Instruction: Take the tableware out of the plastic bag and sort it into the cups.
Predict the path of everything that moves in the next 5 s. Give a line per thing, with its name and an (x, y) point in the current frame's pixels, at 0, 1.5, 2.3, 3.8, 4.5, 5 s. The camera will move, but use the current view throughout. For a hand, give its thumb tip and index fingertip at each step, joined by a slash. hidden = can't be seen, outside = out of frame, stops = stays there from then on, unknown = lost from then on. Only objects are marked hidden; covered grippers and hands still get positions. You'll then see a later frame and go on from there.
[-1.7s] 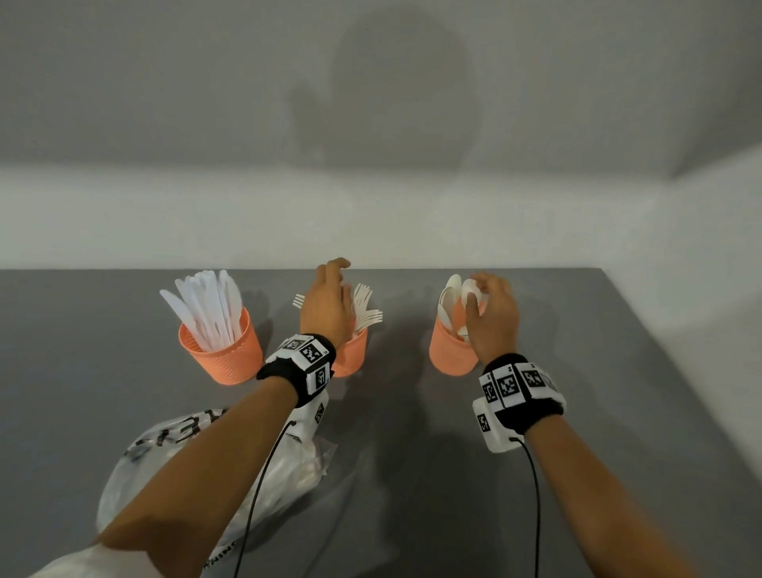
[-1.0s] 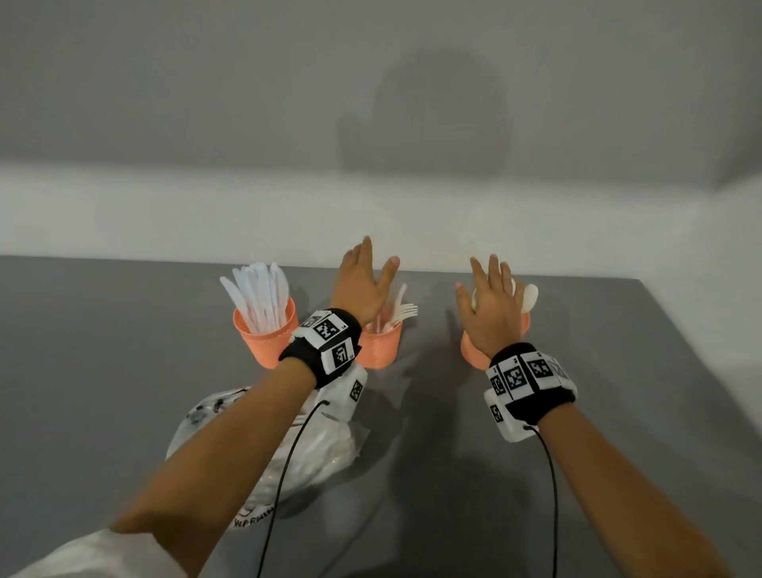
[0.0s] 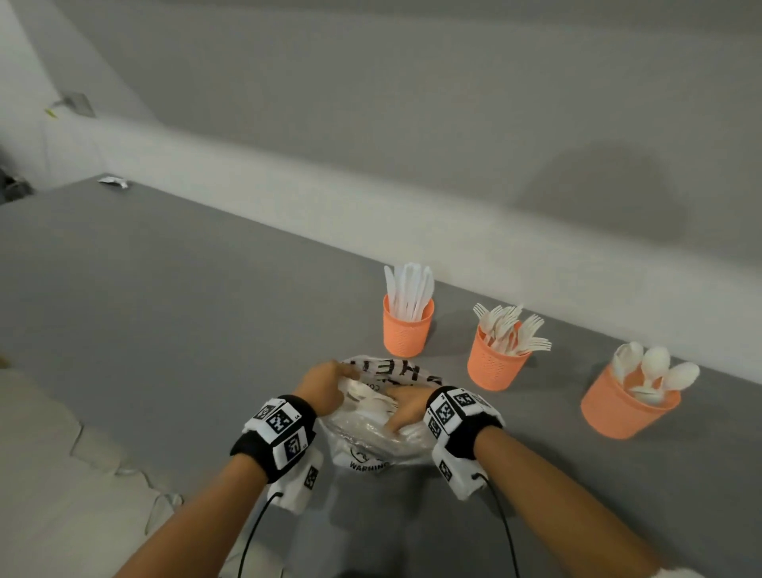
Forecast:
translucent plastic bag with black lettering: (375, 420) (375, 415) (371, 411) (388, 396) stops
bunch of white plastic cutlery: (371, 405) (362, 401) (370, 388) (555, 336) (535, 358) (543, 352)
left hand: (336, 392)/(357, 375) (322, 381)/(351, 372) (320, 375)/(346, 364) (516, 324)/(549, 370) (562, 358)/(556, 360) (567, 322)/(557, 331)
right hand: (385, 433)/(379, 400) (372, 412)/(374, 398) (371, 413)/(369, 385) (517, 325)/(525, 320) (500, 364)/(508, 365) (515, 344)/(514, 351)

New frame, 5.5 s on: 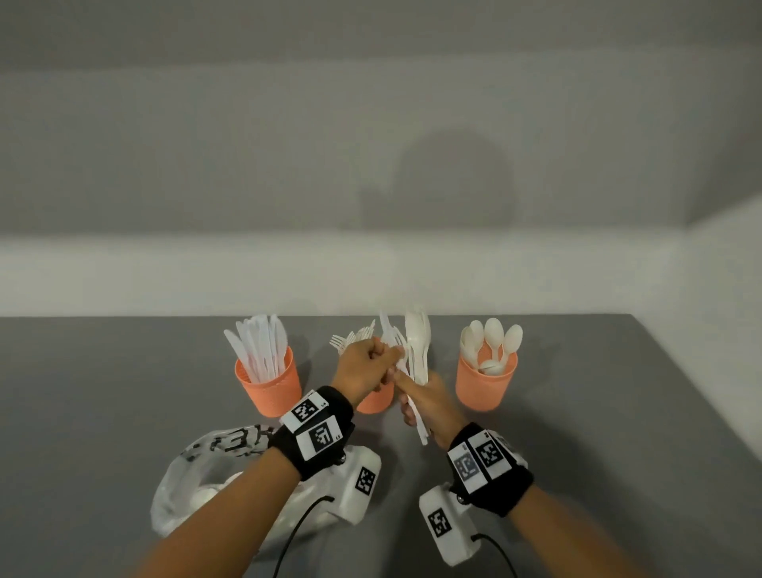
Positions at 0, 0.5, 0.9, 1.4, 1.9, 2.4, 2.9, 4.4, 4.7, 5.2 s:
bunch of white plastic cutlery: (414, 367) (418, 387) (409, 393) (408, 400) (408, 387) (411, 378) (408, 377) (434, 379) (433, 378) (443, 388)
few white plastic knives: (391, 340) (342, 323) (369, 338) (368, 335) (354, 341) (277, 321) (233, 324) (262, 350) stops
few white plastic forks: hidden hidden hidden hidden hidden hidden hidden (375, 373) (393, 376) (399, 376)
left hand: (398, 347)/(391, 360) (358, 318)/(362, 326) (394, 357)/(384, 365) (380, 344)/(378, 367) (375, 343)/(373, 355) (278, 288)/(290, 300) (245, 302)/(252, 327) (376, 333)/(391, 335) (416, 350)/(417, 361) (407, 349)/(408, 354)
right hand: (390, 364)/(395, 378) (396, 380)/(390, 394) (383, 392)/(370, 397) (388, 394)/(368, 405) (390, 380)/(376, 389) (392, 377)/(385, 387) (388, 381)/(376, 381) (418, 381)/(406, 375) (412, 383)/(404, 390) (420, 380)/(401, 402)

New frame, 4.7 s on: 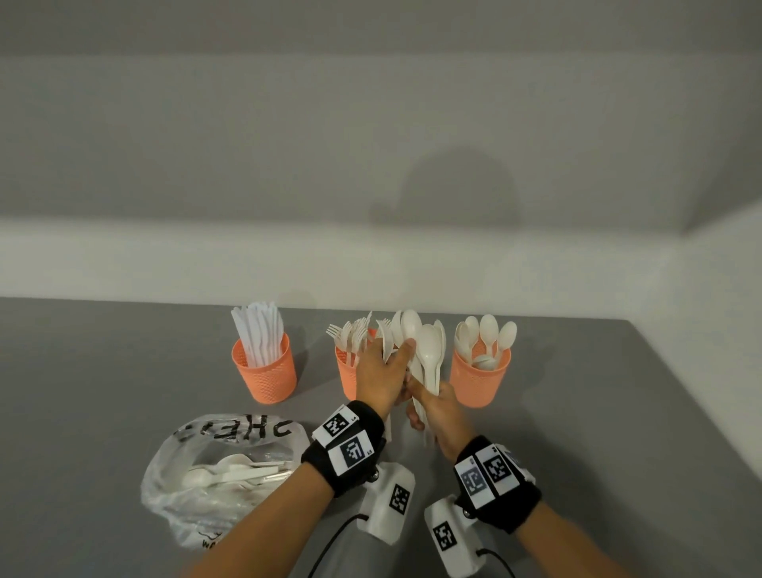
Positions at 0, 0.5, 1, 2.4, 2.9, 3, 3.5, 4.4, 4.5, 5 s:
bunch of white plastic cutlery: (425, 367) (435, 376) (442, 370) (445, 376) (444, 358) (446, 358) (485, 312) (490, 336) (488, 335) (482, 342)
few white plastic forks: (386, 364) (392, 365) (379, 378) (398, 376) (411, 364) (411, 365) (380, 351) (371, 320) (373, 323) (371, 338)
left hand: (410, 339)/(410, 350) (401, 338)/(402, 343) (406, 324)/(402, 353) (418, 354)/(418, 365) (430, 350)/(433, 363) (423, 354)/(427, 364) (369, 315)/(375, 323) (395, 312)/(382, 288) (396, 314)/(380, 279) (395, 305)/(395, 301)
right hand: (404, 371)/(396, 377) (412, 368)/(393, 389) (416, 371)/(431, 401) (431, 363)/(411, 383) (434, 361)/(426, 365) (434, 361)/(424, 371) (475, 313)/(463, 334) (486, 317)/(497, 303) (489, 318)/(491, 302) (475, 323)/(474, 323)

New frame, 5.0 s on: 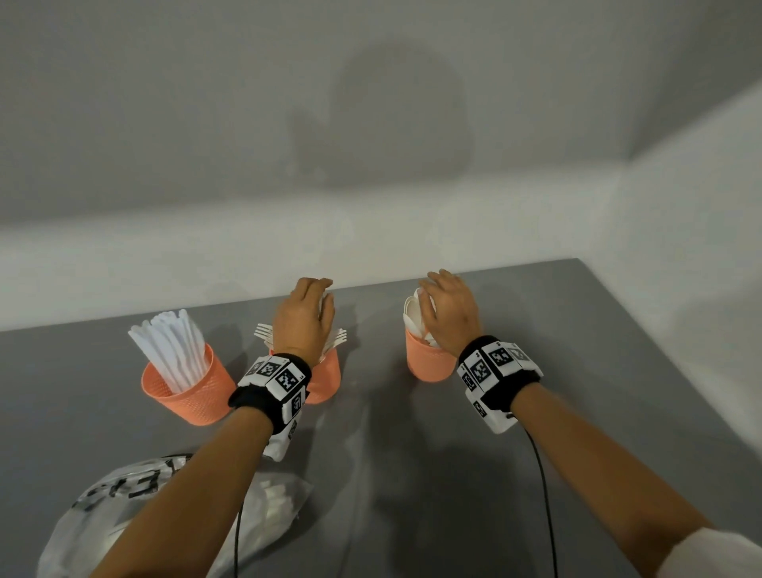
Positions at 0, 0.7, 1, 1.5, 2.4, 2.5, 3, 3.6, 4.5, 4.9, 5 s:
translucent plastic bag with black lettering: (161, 518) (161, 518) (161, 518) (172, 542) (177, 534) (174, 539) (169, 548) (172, 545) outside stops
bunch of white plastic cutlery: hidden hidden hidden hidden (182, 514) (180, 516) (176, 515) (169, 514) (329, 321) (373, 326) (379, 324)
left hand: (329, 292)/(330, 286) (359, 321)/(316, 288) (272, 280)/(242, 257) (118, 502)/(116, 512) (92, 559)/(130, 506) (88, 567)/(129, 510) (75, 566)/(108, 514) (70, 550)/(92, 510) (242, 375)/(281, 388) (320, 344)/(381, 359) (330, 336)/(380, 374)
right hand: (424, 295)/(424, 294) (402, 309)/(415, 283) (325, 304)/(319, 291) (167, 527)/(176, 530) (206, 540)/(204, 510) (203, 547)/(205, 515) (187, 566)/(179, 526) (176, 551)/(179, 516) (286, 308)/(305, 330) (338, 337)/(350, 340) (347, 333)/(359, 348)

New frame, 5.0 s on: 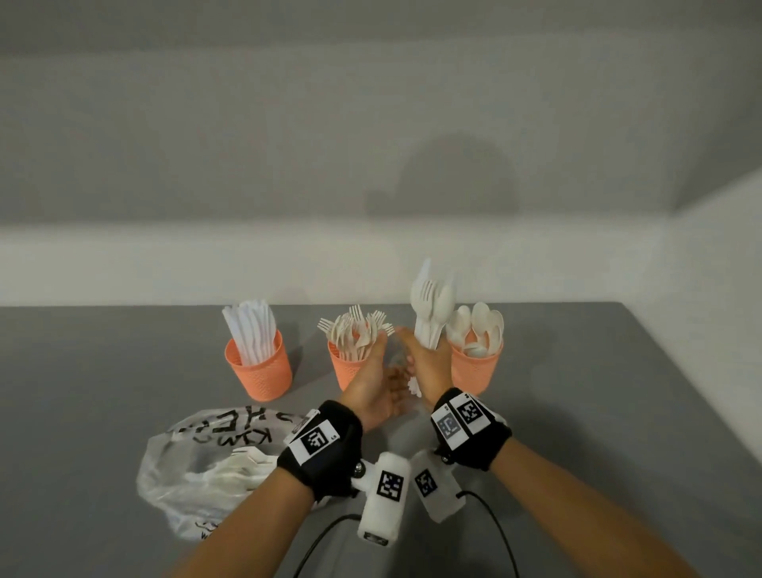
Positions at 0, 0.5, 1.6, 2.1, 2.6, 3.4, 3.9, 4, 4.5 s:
bunch of white plastic cutlery: (427, 324) (392, 361) (412, 359) (414, 367) (394, 371) (401, 370) (395, 370) (388, 368) (380, 361)
few white plastic knives: hidden hidden (389, 308) (312, 290) (362, 370) (341, 325) (339, 345) (329, 337) (234, 303)
left hand: (386, 328)/(423, 368) (413, 350)/(411, 357) (383, 304)/(380, 312) (314, 257)/(319, 266) (407, 334)/(401, 339) (358, 310)/(363, 322) (360, 307)/(372, 321) (341, 300)/(358, 315) (216, 267)/(230, 279)
right hand: (399, 330)/(408, 342) (373, 384)/(375, 392) (389, 368)/(403, 384) (393, 374)/(415, 394) (367, 391)/(369, 402) (389, 361)/(368, 372) (382, 361)/(364, 375) (377, 360)/(359, 378) (364, 350)/(361, 372)

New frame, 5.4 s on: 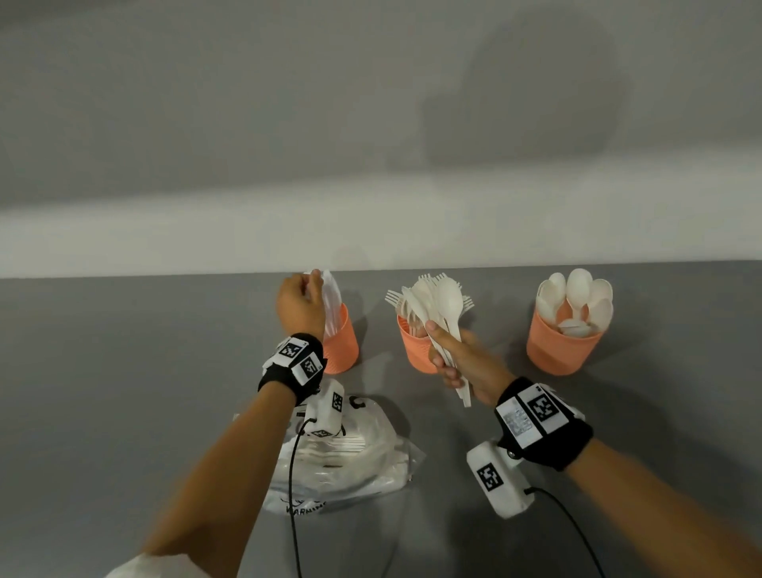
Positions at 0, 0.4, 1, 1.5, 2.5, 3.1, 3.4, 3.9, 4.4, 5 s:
bunch of white plastic cutlery: (443, 334) (440, 331) (441, 332) (443, 336) (463, 356) (475, 366) (477, 365) (482, 370) (487, 379) (493, 381)
few white plastic knives: (319, 298) (322, 294) (318, 293) (302, 323) stops
few white plastic forks: hidden hidden hidden hidden hidden (440, 345) (406, 327) (413, 343) (396, 332) (440, 368)
left hand: (311, 272)/(319, 289) (317, 284)/(312, 286) (306, 298)/(310, 293) (407, 296)/(410, 300) (435, 287)/(466, 310) (437, 321)/(455, 329) (390, 297)/(412, 300) (432, 301)/(440, 317) (382, 286)/(395, 299) (498, 353)/(493, 347)
right hand: (427, 319)/(419, 335) (422, 313)/(411, 328) (424, 316)/(412, 329) (428, 316)/(414, 328) (442, 349)/(447, 376) (451, 360)/(448, 373) (455, 365)/(445, 370) (454, 367)/(444, 381) (459, 367)/(449, 389) (464, 371)/(463, 381)

